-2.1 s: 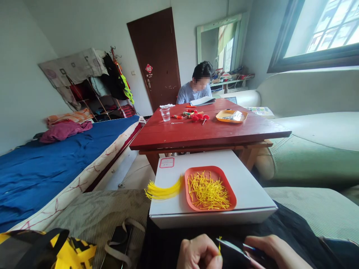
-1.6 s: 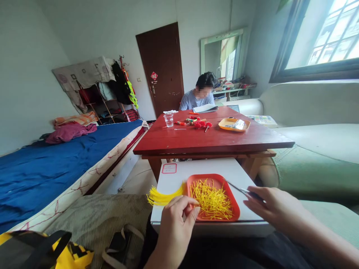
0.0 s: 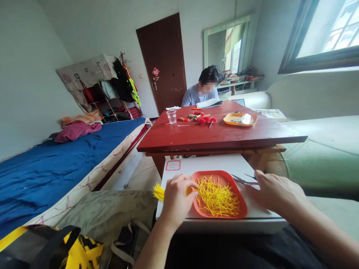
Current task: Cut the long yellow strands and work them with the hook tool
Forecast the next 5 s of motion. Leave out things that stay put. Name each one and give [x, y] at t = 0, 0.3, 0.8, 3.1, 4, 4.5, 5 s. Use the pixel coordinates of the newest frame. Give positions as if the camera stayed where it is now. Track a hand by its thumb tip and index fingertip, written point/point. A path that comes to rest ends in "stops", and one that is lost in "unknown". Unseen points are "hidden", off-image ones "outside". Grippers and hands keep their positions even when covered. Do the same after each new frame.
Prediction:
blue-handled hook tool: hidden hidden [259, 194] hidden [253, 234] [256, 234] [261, 230]
left hand: [195, 192]/[200, 192] [202, 191]/[204, 195] [181, 203]/[184, 210] [208, 222]/[206, 227] [233, 244]/[235, 255] [237, 254]/[232, 263] [231, 255]/[233, 249]
right hand: [249, 183]/[255, 185] [239, 182]/[245, 187] [250, 193]/[251, 191] unknown

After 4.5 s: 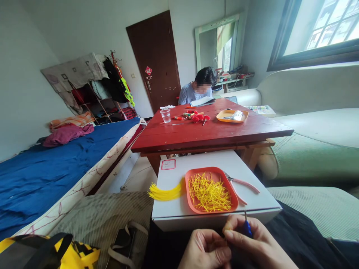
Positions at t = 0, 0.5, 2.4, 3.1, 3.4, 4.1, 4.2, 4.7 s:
blue-handled hook tool: [247, 226] [252, 222] hidden hidden hidden hidden hidden [255, 241]
yellow strand: [228, 247] [228, 241] [227, 240] hidden hidden [236, 245] [238, 244] [226, 229]
left hand: [230, 247]/[226, 256] [224, 249]/[227, 243] [226, 246]/[223, 251] [228, 257]/[231, 262] [231, 257]/[232, 260] [233, 243]/[237, 251] [242, 250]/[240, 256] [224, 234]/[224, 242]

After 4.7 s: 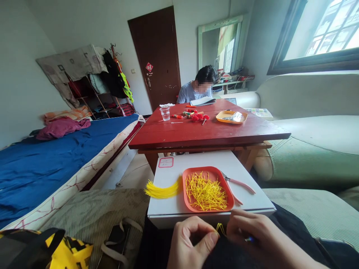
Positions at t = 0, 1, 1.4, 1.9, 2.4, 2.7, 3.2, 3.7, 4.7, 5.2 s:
blue-handled hook tool: [248, 240] [243, 222] [238, 185] [224, 231] [222, 229] [220, 227] [218, 224] [218, 229] hidden [223, 235]
yellow strand: [220, 228] [226, 244] [216, 227] [215, 225] [212, 225] [211, 217] [208, 218] [210, 223] [211, 225] [214, 229]
left hand: [219, 232]/[218, 240] [221, 242]/[224, 251] [217, 226]/[217, 234] [216, 223]/[215, 235] [212, 225]/[212, 231] [206, 220]/[215, 226] [209, 220]/[208, 231] [210, 228]/[209, 234] [214, 224]/[211, 236] [216, 228]/[212, 235]
right hand: [229, 232]/[239, 249] [226, 229]/[231, 231] [236, 191]/[233, 175] [223, 235]/[212, 233] unknown

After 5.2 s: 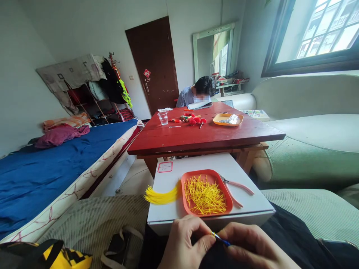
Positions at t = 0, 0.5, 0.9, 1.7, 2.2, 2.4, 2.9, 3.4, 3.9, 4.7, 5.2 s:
pink-handled pliers: [232, 188] [232, 188] [243, 180] hidden hidden hidden [229, 211] [226, 195] [235, 183] [237, 189] [237, 189]
blue-handled hook tool: [223, 241] [244, 189] hidden hidden hidden hidden hidden hidden hidden [229, 198] [237, 199]
left hand: [216, 233]/[213, 241] [211, 234]/[206, 250] [214, 235]/[208, 246] [215, 237]/[210, 253] unknown
right hand: [226, 247]/[217, 247] [239, 195]/[237, 178] [249, 186]/[244, 184] unknown

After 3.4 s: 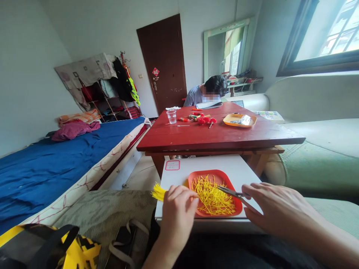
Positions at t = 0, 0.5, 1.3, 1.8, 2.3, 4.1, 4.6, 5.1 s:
pink-handled pliers: [240, 197] [249, 185] [251, 192] stops
blue-handled hook tool: hidden hidden [240, 201] [249, 203] [261, 234] [253, 243] [267, 236] [282, 227]
yellow strand: hidden hidden hidden hidden [219, 228] hidden hidden [234, 263]
left hand: [195, 198]/[197, 197] [208, 193]/[207, 197] [177, 200]/[180, 204] [174, 196]/[177, 202] [204, 227]/[202, 218] [232, 262]/[230, 266] outside outside
right hand: [248, 203]/[243, 199] [253, 188]/[255, 186] [239, 199]/[234, 195] [243, 200]/[239, 194] [236, 225]/[228, 227] [232, 249]/[231, 256] outside/[233, 264] outside/[242, 266]

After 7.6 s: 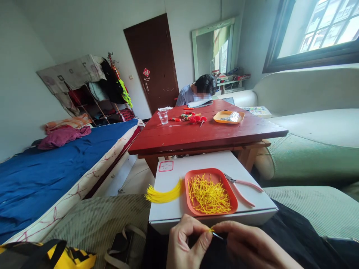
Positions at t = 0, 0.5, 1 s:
left hand: [211, 230]/[212, 240] [208, 228]/[209, 232] [208, 224]/[209, 237]

